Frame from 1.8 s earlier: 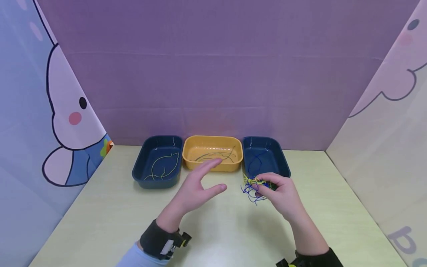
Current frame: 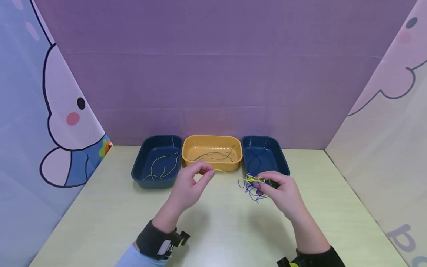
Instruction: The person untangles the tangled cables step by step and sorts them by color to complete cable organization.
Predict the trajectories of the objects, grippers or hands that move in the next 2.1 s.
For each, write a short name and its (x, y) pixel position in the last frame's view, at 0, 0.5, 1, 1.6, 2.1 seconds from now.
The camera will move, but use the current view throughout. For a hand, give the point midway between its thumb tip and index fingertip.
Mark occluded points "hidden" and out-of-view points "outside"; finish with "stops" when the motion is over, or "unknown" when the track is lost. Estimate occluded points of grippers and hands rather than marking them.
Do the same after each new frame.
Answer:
tangled bundle of colored cables: (257, 185) (265, 182) (272, 178) stops
thin yellow cable: (228, 174) (225, 168) (173, 146) (176, 147) (178, 147)
left hand: (212, 169) (194, 159) (157, 145) (163, 146) (167, 147)
right hand: (251, 179) (257, 176) (267, 171) stops

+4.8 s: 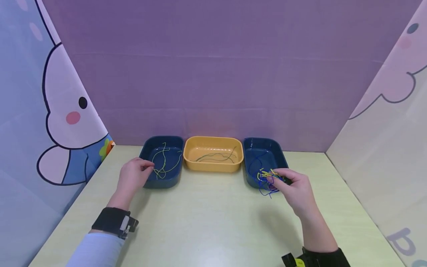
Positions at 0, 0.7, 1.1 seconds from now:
left hand: (155, 164) (171, 145) (175, 149)

